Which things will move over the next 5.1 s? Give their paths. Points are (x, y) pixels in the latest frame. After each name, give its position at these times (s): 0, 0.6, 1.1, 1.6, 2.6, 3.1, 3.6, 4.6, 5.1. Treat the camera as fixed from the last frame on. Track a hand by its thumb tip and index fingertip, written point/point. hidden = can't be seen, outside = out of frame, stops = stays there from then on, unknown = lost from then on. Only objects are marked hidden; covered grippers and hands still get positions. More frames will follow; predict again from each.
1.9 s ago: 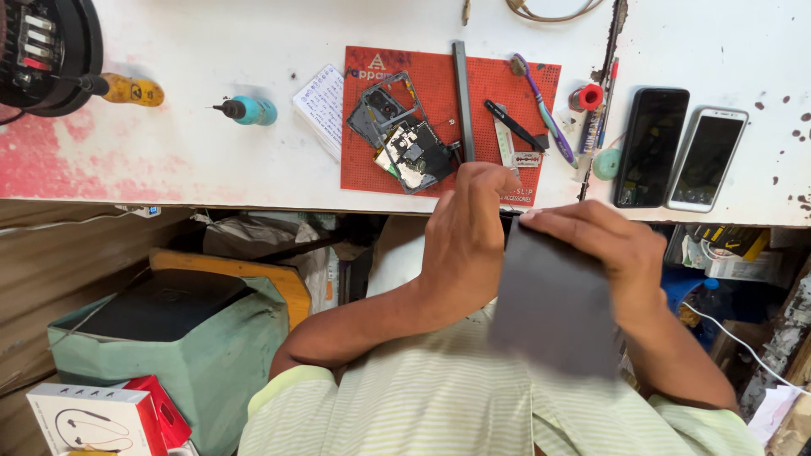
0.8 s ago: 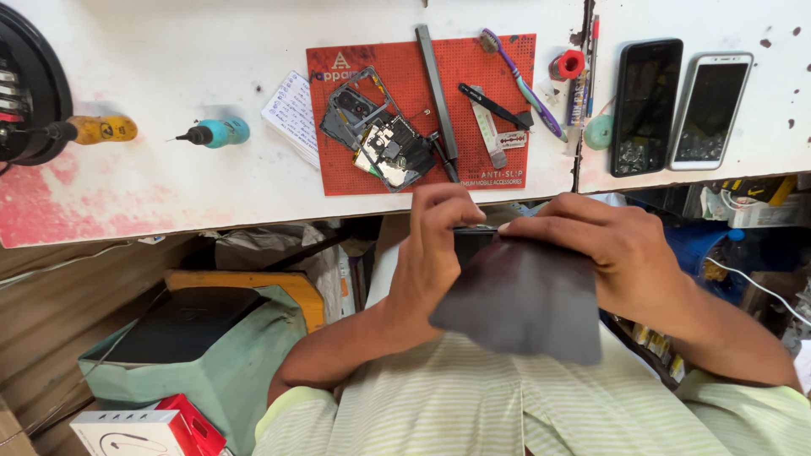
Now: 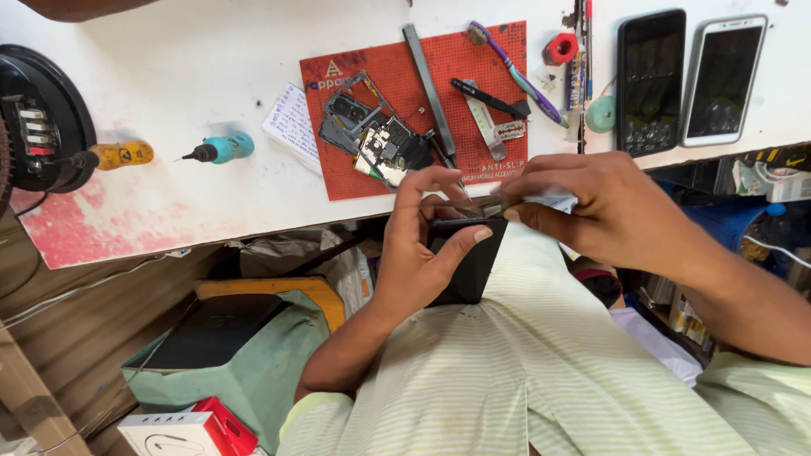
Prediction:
black smartphone: (466, 263) (436, 237) (461, 272) (466, 280) (467, 276) (462, 269) (463, 263) (438, 263) (422, 251)
black and gold screen protector card: (513, 203) (470, 296) (515, 184) (539, 205) (532, 198) (505, 191) (490, 152) (622, 174) (502, 228)
left hand: (483, 230)/(452, 175) (471, 236)/(469, 219) (475, 239)/(467, 224) (489, 276)/(481, 259) (468, 251)/(464, 238) (467, 261)/(461, 243) (464, 253)/(457, 229) (442, 228)/(403, 221) (402, 203)/(367, 210)
right hand: (516, 219)/(503, 198) (523, 237)/(494, 214) (501, 230)/(498, 201) (517, 261)/(504, 222) (509, 255)/(495, 244) (490, 241)/(475, 222) (484, 230)/(462, 206) (511, 235)/(519, 207) (449, 257)/(450, 232)

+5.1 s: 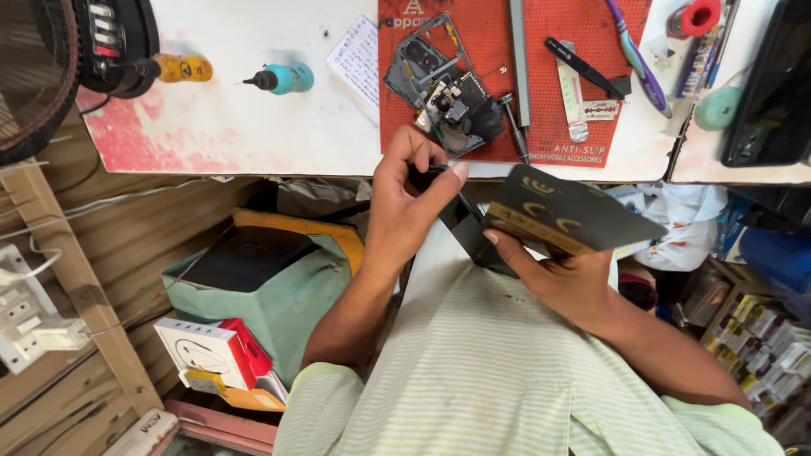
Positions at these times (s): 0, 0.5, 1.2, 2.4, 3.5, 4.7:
black smartphone: (471, 225) (473, 223) (490, 237) (523, 239) (531, 175) (463, 186)
black and gold screen protector card: (564, 218) (610, 215) (681, 271) (577, 200) (667, 20) (582, 66)
left hand: (461, 170)/(422, 171) (471, 165)/(425, 175) (474, 214)/(468, 198) (538, 193)/(522, 164) (562, 174)/(534, 94) (485, 141)/(477, 133)
right hand: (497, 237)/(506, 211) (514, 226)/(528, 202) (536, 219)/(558, 208) (564, 201)/(555, 160) (592, 101)/(600, 80) (516, 125)/(523, 102)

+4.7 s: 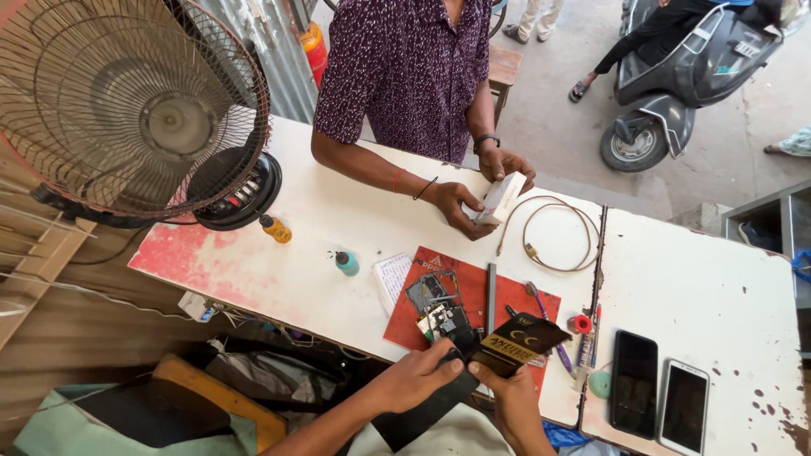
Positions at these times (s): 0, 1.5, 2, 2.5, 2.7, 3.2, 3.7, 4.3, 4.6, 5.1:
black smartphone: (431, 399) (429, 420) (419, 364) (434, 375) (438, 380) (447, 396) (450, 392) (452, 394) (453, 401) (431, 398)
black and gold screen protector card: (520, 343) (502, 355) (504, 359) (499, 362) (502, 356) (505, 348) (508, 338) (514, 343) (528, 395) (470, 340)
left hand: (459, 365)/(448, 361) (445, 358)/(450, 383) (394, 307)/(395, 328) (420, 310)/(409, 332) (428, 316)/(414, 338) (441, 329)/(425, 355) (446, 330)/(431, 358) (452, 336)/(446, 354) (444, 349)/(449, 361) (420, 348)/(408, 362)
right hand: (474, 368)/(481, 353) (484, 391)/(478, 378) (468, 390)/(470, 369) (465, 393)/(467, 377) (464, 387)/(466, 368) (462, 379)/(464, 366) (464, 367)/(468, 352) (467, 369)/(474, 355) (471, 394)/(479, 381) (500, 399)/(495, 386)

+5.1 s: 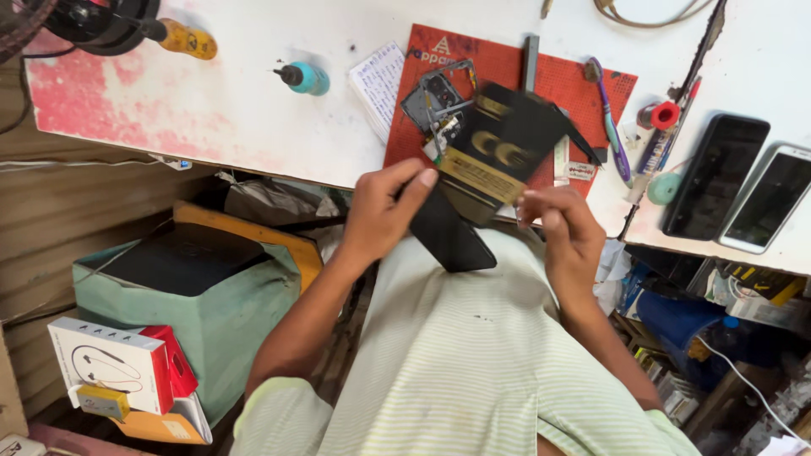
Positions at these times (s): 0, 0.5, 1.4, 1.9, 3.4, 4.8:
black smartphone: (447, 228) (385, 249) (420, 230) (422, 231) (423, 258) (461, 264)
black and gold screen protector card: (494, 152) (320, 159) (455, 125) (462, 125) (542, 198) (595, 220)
teal squeeze bottle with black nozzle: (303, 77) (298, 75) (478, 210) (487, 208) (426, 22) (426, 22)
left hand: (427, 175)/(416, 190) (314, 195)/(334, 203) (372, 151)/(406, 164) (382, 150)/(398, 194) (405, 194)/(420, 197) (455, 229)/(481, 195)
right hand: (531, 214)/(525, 200) (289, 88)/(265, 20) (488, 217)/(509, 190) (497, 210)/(525, 184) (478, 227)/(484, 202) (528, 242)/(528, 216)

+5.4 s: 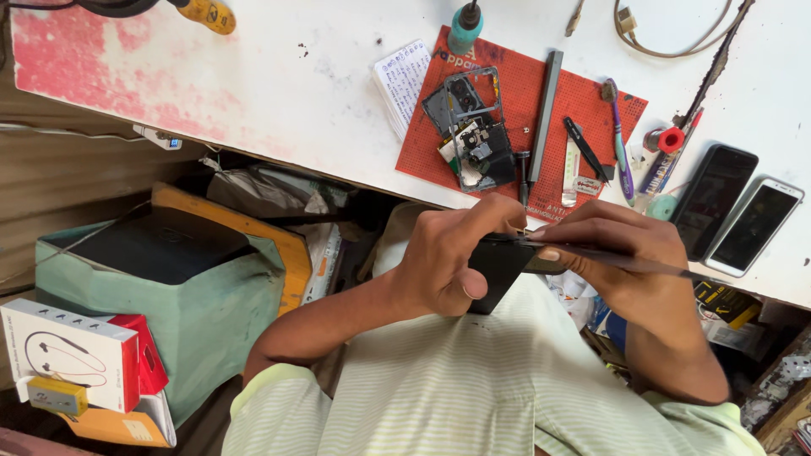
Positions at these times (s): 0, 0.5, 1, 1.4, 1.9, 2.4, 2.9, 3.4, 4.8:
black smartphone: (494, 272) (493, 273) (493, 278) (490, 269) (500, 268) (491, 233) (490, 250) (457, 261) (455, 223)
black and gold screen protector card: (608, 260) (620, 285) (615, 293) (586, 211) (588, 150) (596, 147) (615, 178) (553, 186) (535, 99)
teal squeeze bottle with black nozzle: (465, 29) (465, 29) (465, 29) (465, 29) (465, 29) (465, 29) (465, 29) (465, 29) (638, 175)
left hand: (476, 290)/(516, 222) (473, 280)/(508, 228) (471, 261)/(504, 230) (504, 226)/(499, 199) (539, 210)/(520, 200) (473, 167)/(515, 175) (495, 201)/(527, 246) (478, 215)/(489, 264) (458, 175)/(496, 181)
right hand: (547, 256)/(549, 235) (582, 280)/(548, 243) (568, 277)/(547, 249) (544, 217)/(540, 205) (555, 185)/(553, 166) (554, 179)/(551, 163) (559, 204)/(564, 185) (524, 218)/(523, 196) (649, 185)/(683, 134)

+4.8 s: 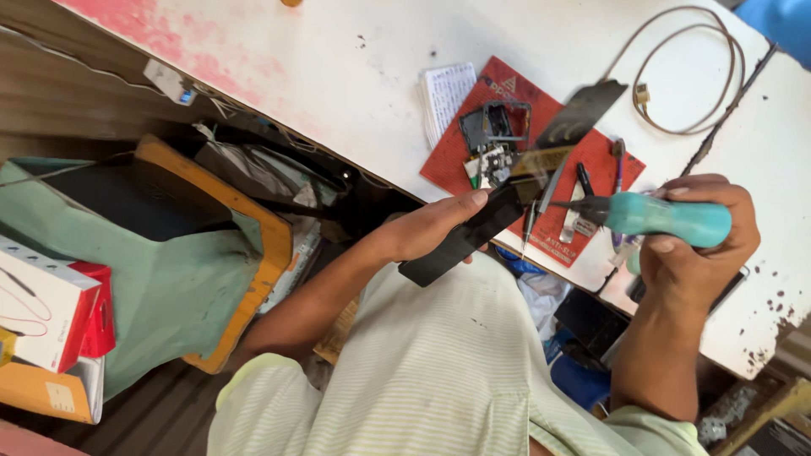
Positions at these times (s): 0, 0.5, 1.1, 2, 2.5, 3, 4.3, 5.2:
black smartphone: (463, 237) (466, 259) (461, 260) (368, 258) (415, 283) (443, 260) (515, 261) (516, 270)
black and gold screen protector card: (560, 142) (600, 199) (580, 184) (428, 157) (536, 252) (548, 266) (580, 261) (582, 248)
teal squeeze bottle with black nozzle: (659, 218) (653, 238) (702, 193) (480, 47) stops
left hand: (479, 193)/(505, 208) (499, 225)/(521, 218) (485, 216)/(505, 241) (370, 210)/(403, 243) (454, 258)/(457, 287) (447, 196)/(456, 229) (517, 285)/(537, 195) (520, 292)/(543, 210)
right hand: (653, 233)/(684, 197) (636, 239)/(679, 219) (703, 212)/(721, 185) (493, 87)/(530, 43) (496, 271)/(497, 256) (497, 271)/(503, 255) (528, 251)/(545, 235) (549, 250)/(562, 222)

